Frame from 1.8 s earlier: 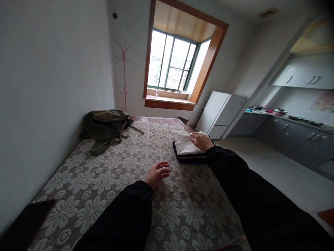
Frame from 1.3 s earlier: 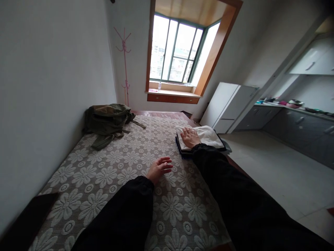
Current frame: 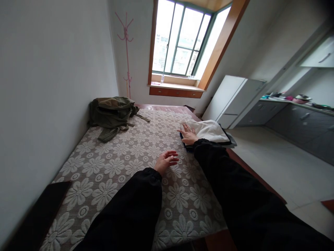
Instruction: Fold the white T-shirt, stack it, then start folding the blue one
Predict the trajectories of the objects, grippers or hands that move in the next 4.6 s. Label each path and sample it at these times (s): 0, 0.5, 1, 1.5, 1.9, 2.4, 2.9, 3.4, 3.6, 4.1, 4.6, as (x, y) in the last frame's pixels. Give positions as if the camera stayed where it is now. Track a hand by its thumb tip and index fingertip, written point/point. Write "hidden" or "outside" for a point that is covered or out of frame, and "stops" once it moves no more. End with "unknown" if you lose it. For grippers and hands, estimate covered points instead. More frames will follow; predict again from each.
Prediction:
right hand: (183, 140)/(178, 129) (182, 139)/(179, 128) (181, 131)/(181, 122) (179, 132)/(181, 123) (194, 130)/(196, 124) (199, 130)/(201, 125) (198, 130)/(199, 126) (206, 130)/(204, 128) (207, 144)/(204, 142) (199, 149)/(200, 150) (204, 148)/(203, 149)

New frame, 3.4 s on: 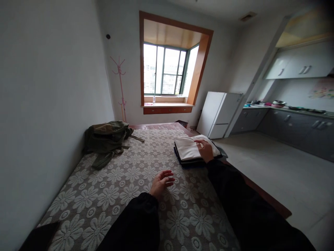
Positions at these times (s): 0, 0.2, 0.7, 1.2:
right hand: (196, 144)/(193, 143) (198, 158)/(196, 157) (193, 165)/(193, 166) (197, 163)/(197, 165)

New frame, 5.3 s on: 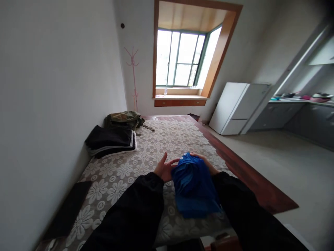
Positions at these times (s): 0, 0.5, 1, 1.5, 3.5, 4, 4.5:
blue marathon T-shirt: (194, 185) (196, 193) (194, 192) (165, 217) hidden (142, 220) (140, 221)
left hand: (170, 153)/(181, 161) (181, 176)/(179, 173) (181, 175)/(178, 177) (136, 228)/(133, 213) unknown

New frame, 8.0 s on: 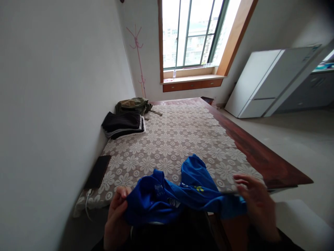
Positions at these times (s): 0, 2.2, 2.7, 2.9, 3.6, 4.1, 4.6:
blue marathon T-shirt: (183, 195) (177, 175) (176, 167) stops
right hand: (234, 189)/(230, 180) (199, 120)/(200, 121) (195, 127)/(195, 128) (195, 129)/(196, 130) (195, 132)/(190, 132) stops

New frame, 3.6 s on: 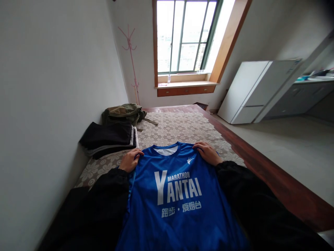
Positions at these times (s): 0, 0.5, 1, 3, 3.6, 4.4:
blue marathon T-shirt: (178, 199) (178, 198) (178, 198) (166, 204) stops
left hand: (139, 155)/(144, 156) (139, 154)/(137, 154) (138, 155)/(138, 156) (122, 159)/(129, 146) (137, 155)/(141, 152) (137, 157)/(139, 158)
right hand: (198, 149)/(192, 148) (198, 149)/(192, 145) (195, 150)/(191, 148) (150, 160)/(149, 150) (147, 163)/(148, 163) (144, 202)/(136, 184)

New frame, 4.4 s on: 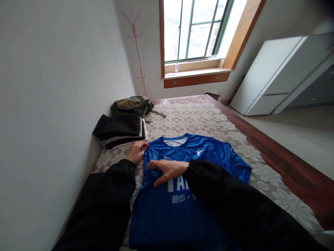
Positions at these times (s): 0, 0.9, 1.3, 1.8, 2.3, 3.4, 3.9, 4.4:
left hand: (147, 147)/(149, 148) (147, 146)/(149, 146) (147, 147)/(148, 144) (146, 148)/(147, 145) (145, 146)/(145, 144) (136, 190)/(134, 197) (135, 190)/(133, 193) (142, 197)/(143, 187)
right hand: (155, 188)/(147, 172) (147, 204)/(139, 198) (145, 210)/(134, 196) (151, 197)/(138, 195) (142, 210)/(138, 197) (143, 147)/(143, 146) stops

